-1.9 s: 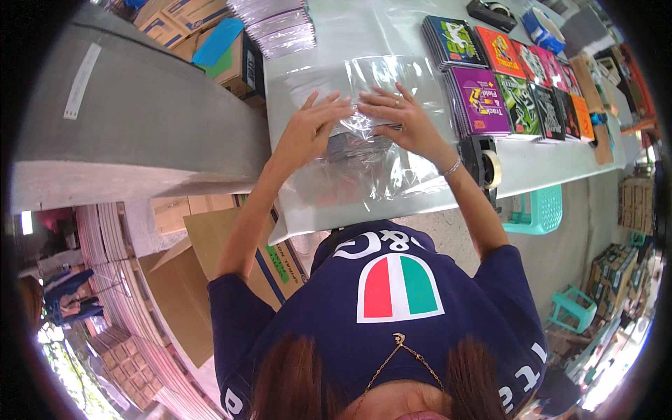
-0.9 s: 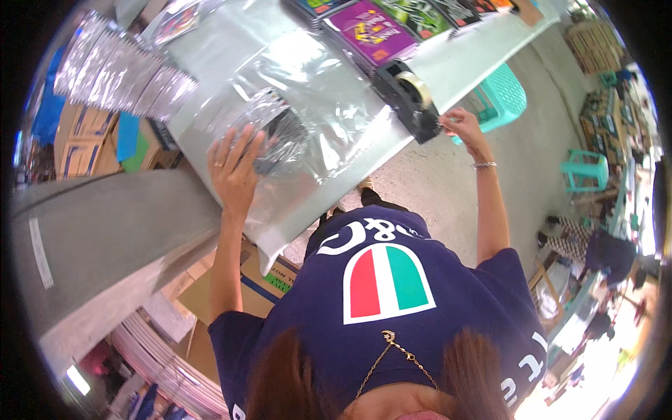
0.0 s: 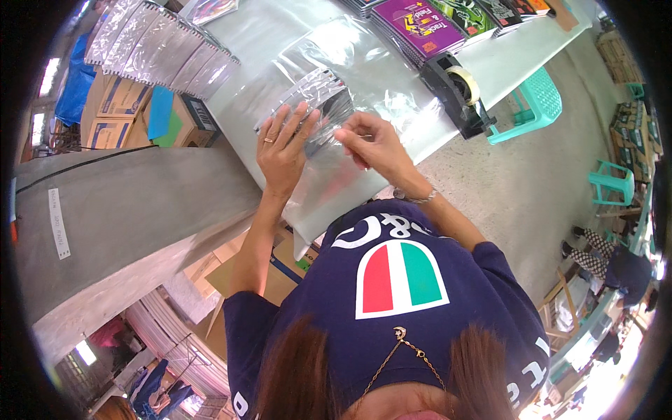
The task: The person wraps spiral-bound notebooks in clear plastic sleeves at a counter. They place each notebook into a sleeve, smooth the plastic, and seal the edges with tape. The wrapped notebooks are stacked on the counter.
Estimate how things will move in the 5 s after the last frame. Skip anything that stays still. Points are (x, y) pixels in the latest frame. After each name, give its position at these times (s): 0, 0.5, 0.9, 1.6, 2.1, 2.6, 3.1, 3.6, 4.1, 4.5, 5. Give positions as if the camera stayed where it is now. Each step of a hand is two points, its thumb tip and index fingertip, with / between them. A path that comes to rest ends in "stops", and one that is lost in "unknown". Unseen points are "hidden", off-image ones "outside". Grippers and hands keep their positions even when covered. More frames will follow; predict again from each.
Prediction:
plastic-wrapped bundle of notebooks: (313, 108) (314, 108) (316, 109) (310, 117) (304, 120) (293, 137) (300, 131) (304, 129) (306, 126) (305, 127) (308, 122)
piece of clear tape: (338, 130) (318, 124) (326, 121) hidden hidden hidden hidden hidden hidden hidden hidden
left hand: (297, 132)/(316, 114) (315, 126)/(313, 97) (314, 117)/(306, 91) (327, 105)/(278, 47) (317, 155)/(288, 139) (265, 157)/(252, 154) (235, 129)/(228, 113) (274, 169)/(227, 167) (292, 151)/(269, 140) (297, 153)/(259, 149) (317, 146)/(292, 128)
right hand: (337, 132)/(345, 142) (319, 124)/(327, 130) (328, 128)/(353, 116) (313, 159)/(299, 160) (339, 119)/(328, 79) (302, 76)/(290, 53) (280, 59)/(266, 60) (367, 113)/(346, 68) (342, 136)/(317, 104) (346, 131)/(328, 88) (341, 137)/(323, 98)

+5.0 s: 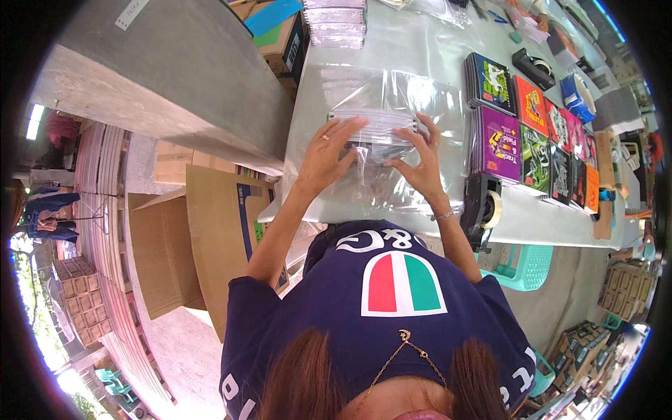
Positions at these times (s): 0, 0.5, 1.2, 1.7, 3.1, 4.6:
left hand: (363, 156)/(362, 128) (361, 148)/(367, 137) (352, 124)/(337, 94) (355, 141)/(353, 132) (357, 133)/(379, 113) (358, 137)/(384, 131)
right hand: (384, 167)/(400, 130) (385, 152)/(389, 131) (385, 148)/(389, 135) (384, 144)/(387, 132) (387, 142)/(380, 120) (474, 274)/(474, 279)

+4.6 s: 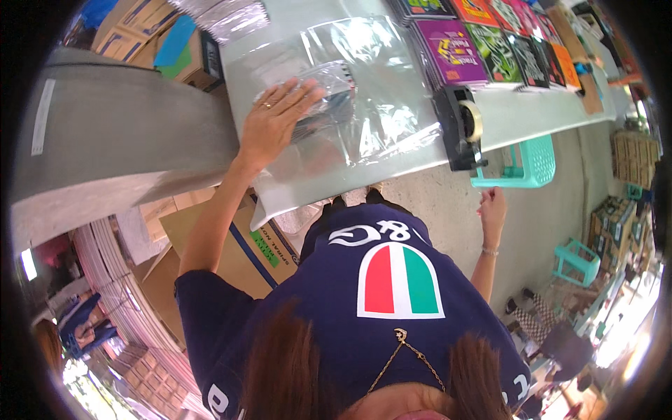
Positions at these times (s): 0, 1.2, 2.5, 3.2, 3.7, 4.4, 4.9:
plastic-wrapped bundle of notebooks: (313, 101) (314, 94) (334, 148) hidden hidden hidden hidden
piece of clear tape: (483, 189) (330, 106) hidden hidden hidden hidden hidden
purple Track & Field notebook: (453, 51) (453, 51) (453, 51) (453, 51) (453, 51) (460, 51) (537, 116)
green soccer notebook: (495, 54) (495, 54) (495, 54) (495, 54) (495, 54) (495, 54) (479, 55)
left hand: (298, 109)/(319, 90) (309, 116)/(324, 90) (305, 168)/(305, 160) unknown
right hand: (482, 190)/(484, 194) (328, 106)/(339, 114) (371, 149)/(371, 131) unknown

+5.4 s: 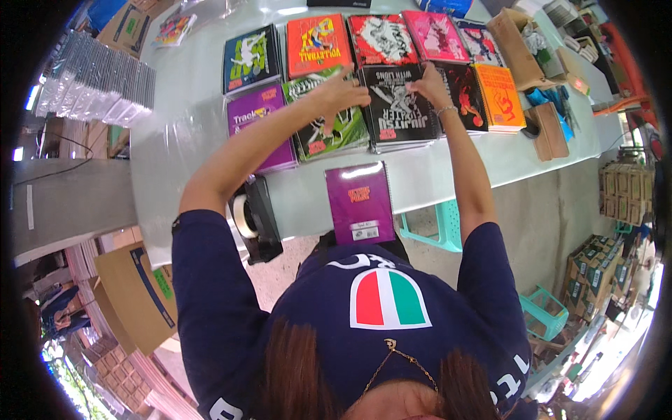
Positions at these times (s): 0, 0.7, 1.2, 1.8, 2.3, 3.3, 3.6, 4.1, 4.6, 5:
green soccer notebook: (328, 115) (328, 205) (311, 191) (311, 191) hidden hidden hidden hidden hidden hidden
black jiujitsu notebook: (400, 103) (377, 197) (368, 205) (368, 205) (368, 205) hidden hidden hidden hidden hidden
black basketball notebook: (463, 97) (463, 97) (446, 99) (474, 99) (342, 204) (351, 210) (351, 210) (351, 210) hidden hidden
orange gymnastics notebook: (501, 97) (501, 97) (491, 97) (544, 85) (414, 174) (371, 218) stops
pink tennis notebook: (435, 37) (435, 37) (435, 37) (435, 37) (435, 37) (434, 43) (434, 34) (402, 178) (373, 206) (373, 206)
navy, white and red karate notebook: (479, 44) (479, 44) (479, 44) (479, 44) (479, 44) (480, 46) (539, 43) (557, 90) (412, 128) (357, 156)
left hand: (329, 125)/(364, 102) (313, 167)/(292, 160) (452, 109)/(472, 99) (476, 78)/(492, 74) (320, 212)/(300, 205) (424, 30)/(400, 21) outside (373, 171)/(394, 166) (310, 84)/(306, 69) (307, 43)/(282, 40)
right hand: (406, 86)/(421, 65) (419, 161)/(422, 135) (503, 102)/(507, 95) (547, 107)/(560, 111) (435, 189)/(436, 171) (496, 53)/(505, 53) (567, 63)/(576, 65) (587, 126)/(593, 124) (471, 109)/(472, 91) (435, 100)/(436, 97)

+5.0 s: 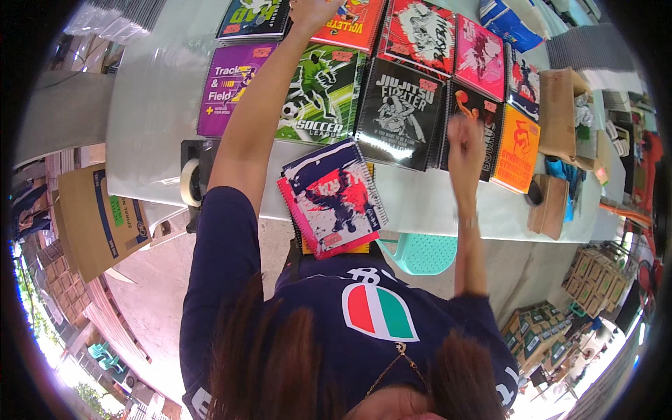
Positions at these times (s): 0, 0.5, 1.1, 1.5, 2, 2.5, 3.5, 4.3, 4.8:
orange volleyball notebook: (349, 19) (333, 23) (334, 217) (298, 273) (298, 273) (286, 222) hidden hidden hidden
red baseball notebook: (421, 35) (424, 32) (437, 181) (333, 229) (333, 229) (352, 212) hidden hidden hidden
dark blue spiral notebook: (253, 15) (253, 15) (253, 15) (262, 6) (308, 157) (338, 227) (135, 143) (141, 146) (137, 117)
left hand: (337, 5)/outside (374, 31)/(352, 10) (298, 193)/(318, 189) (294, 5)/outside (273, 173)/(269, 174) (322, 226)/(309, 195) (132, 147)/(133, 125) (134, 153)/(133, 123) (129, 127)/(139, 110)
right hand: (451, 128)/(454, 125) (441, 45)/(452, 48) (455, 203)/(474, 166) (388, 222)/(398, 214) (408, 199)/(405, 192) (363, 220)/(378, 201) (142, 154)/(154, 117) (150, 156)/(162, 128) (144, 126)/(164, 107)

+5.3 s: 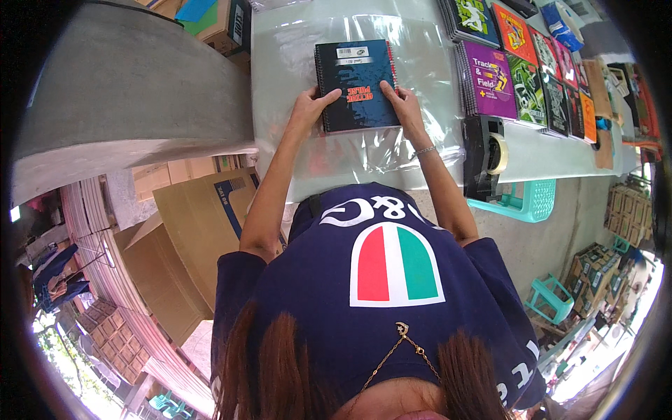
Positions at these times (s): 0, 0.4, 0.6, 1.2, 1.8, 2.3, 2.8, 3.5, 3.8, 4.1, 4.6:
left hand: (339, 92)/(335, 92) (338, 92)/(335, 91) (339, 92)/(336, 92) (285, 113)/(263, 107) (272, 138)/(264, 137) (262, 115)/(265, 116) (291, 76)/(297, 63) (287, 81)/(290, 73) (287, 70)/(294, 61) (301, 64)/(296, 69) (338, 63)/(337, 76)
right hand: (382, 84)/(383, 94) (384, 84)/(385, 91) (384, 83)/(384, 92) (427, 109)/(441, 100) (432, 131)/(442, 126) (443, 107)/(447, 99) (431, 77)/(428, 63) (439, 83)/(446, 82) (426, 74)/(421, 76) (415, 67)/(416, 74) (379, 75)/(382, 82)

